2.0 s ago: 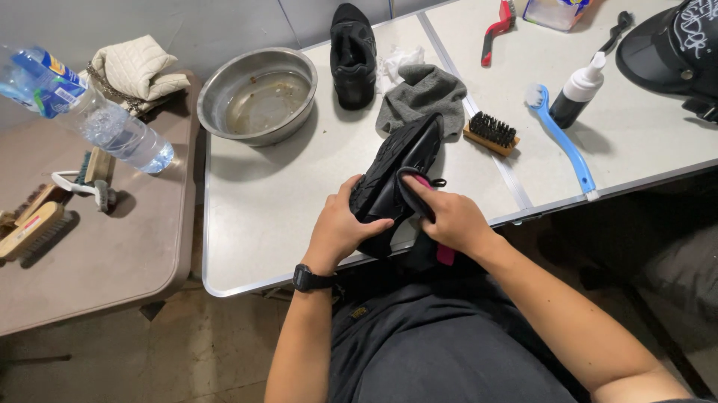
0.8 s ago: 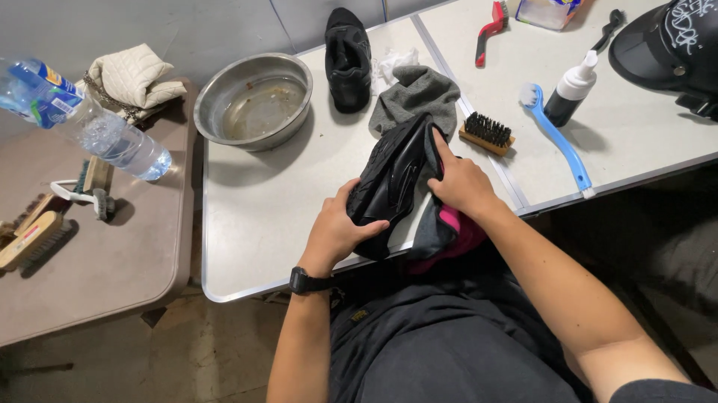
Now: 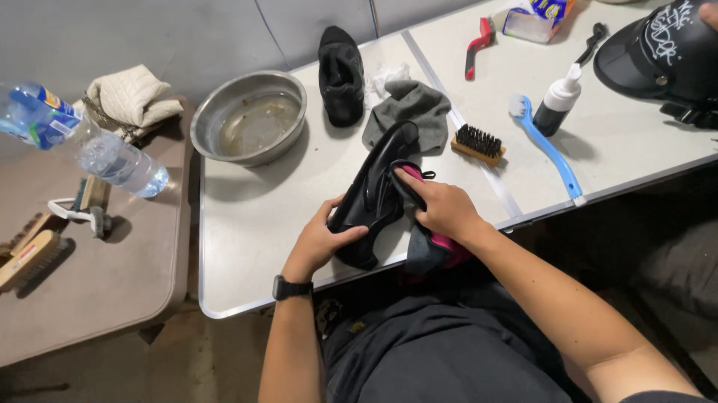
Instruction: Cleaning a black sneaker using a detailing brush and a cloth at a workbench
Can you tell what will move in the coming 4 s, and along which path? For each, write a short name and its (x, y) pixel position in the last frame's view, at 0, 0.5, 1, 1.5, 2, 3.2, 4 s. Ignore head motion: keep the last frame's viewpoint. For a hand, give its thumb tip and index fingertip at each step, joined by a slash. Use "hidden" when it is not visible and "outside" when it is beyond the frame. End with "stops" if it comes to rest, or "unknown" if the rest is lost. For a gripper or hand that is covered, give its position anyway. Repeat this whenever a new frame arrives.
gray and pink cloth: (430, 229) (423, 226) (414, 233) (408, 234) (410, 234) (404, 242) (402, 241)
left hand: (374, 232)/(351, 199) (370, 228)/(353, 203) (367, 225)/(351, 203) (367, 227)/(352, 204) (357, 226)/(339, 198) (370, 227)/(338, 190) (371, 227)/(341, 190)
right hand: (417, 211)/(399, 169) (410, 207)/(396, 158) (410, 232)/(392, 194) (401, 235)/(385, 197) (406, 235)/(392, 193) (394, 245)/(376, 204) (396, 245)/(381, 204)

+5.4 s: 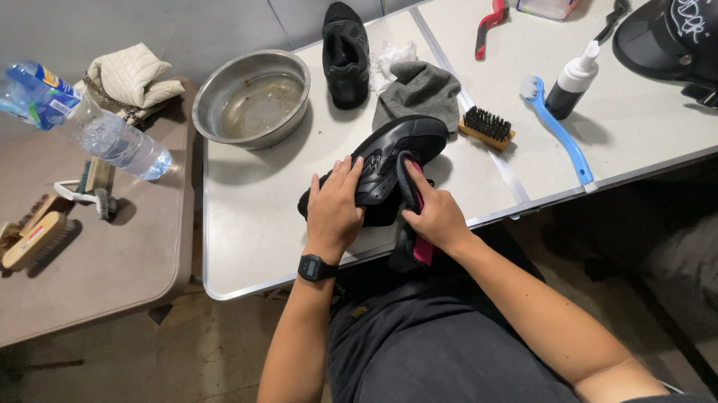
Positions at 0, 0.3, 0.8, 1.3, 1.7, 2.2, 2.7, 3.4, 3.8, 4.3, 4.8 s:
black sneaker: (378, 170) (379, 167) (380, 169) (374, 180) (371, 188) (372, 184) (373, 183) (371, 183) (373, 186) (371, 191) (372, 182)
gray and pink cloth: (411, 218) (406, 234) (416, 217) (415, 220) (413, 222) (415, 223) (394, 227) (392, 232) (397, 232) (414, 225) (394, 230)
left hand: (353, 198)/(362, 157) (350, 202)/(363, 158) (346, 197)/(360, 156) (336, 177)/(348, 155) (340, 173)/(345, 163) (363, 185)/(365, 177) (353, 183)/(368, 181) (355, 189)/(365, 179) (360, 188)/(366, 181) (361, 187)/(367, 179) (355, 188)/(364, 179)
right hand: (408, 216)/(404, 163) (395, 239)/(378, 200) (412, 211)/(411, 160) (412, 215)/(410, 166) (408, 220)/(401, 172) (407, 206)/(398, 158) (392, 229)/(369, 181) (384, 237)/(359, 194) (394, 231)/(375, 184) (411, 209)/(396, 164) (386, 239)/(363, 189)

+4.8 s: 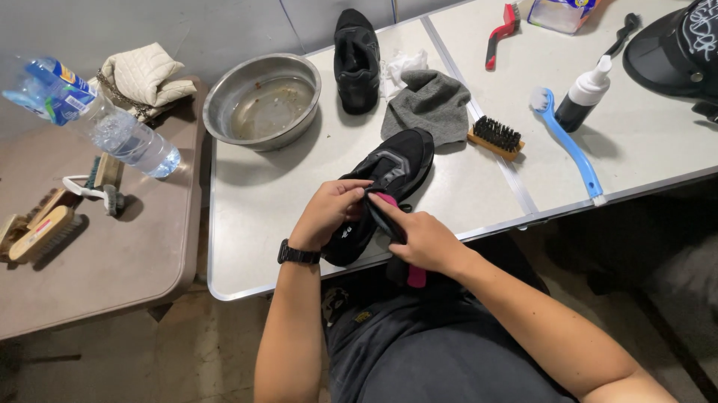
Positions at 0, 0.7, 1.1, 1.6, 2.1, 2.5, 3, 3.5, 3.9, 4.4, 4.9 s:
black sneaker: (379, 188) (380, 187) (383, 203) (376, 198) (375, 195) (363, 196) (369, 197) (378, 201) stops
gray and pink cloth: (401, 237) (406, 234) (415, 235) (392, 248) (392, 253) (397, 248) (423, 227) (431, 228) (410, 230) (439, 235) (428, 227)
left hand: (362, 193)/(371, 185) (372, 199)/(369, 185) (379, 214)/(373, 207) (361, 199)/(361, 200) (358, 194)/(361, 191) (359, 193)/(346, 187) (372, 211)/(351, 181) (382, 216)/(363, 180) stops
right hand: (392, 246)/(370, 195) (403, 247)/(384, 200) (415, 238)/(410, 185) (389, 261)/(364, 212) (388, 268)/(363, 220) (397, 264)/(375, 216) (420, 218)/(407, 165) (429, 214)/(418, 162) (403, 232)/(385, 184) (433, 213)/(415, 166) (427, 213)/(411, 164)

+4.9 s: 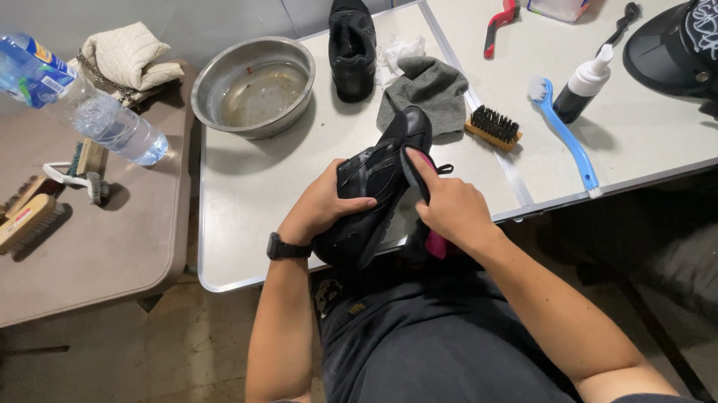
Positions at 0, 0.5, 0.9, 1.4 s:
gray and pink cloth: (425, 218) (435, 219) (431, 215) (405, 232)
right hand: (425, 204)/(410, 153) (436, 196)/(428, 143) (433, 202)/(432, 151) (403, 245)/(393, 194)

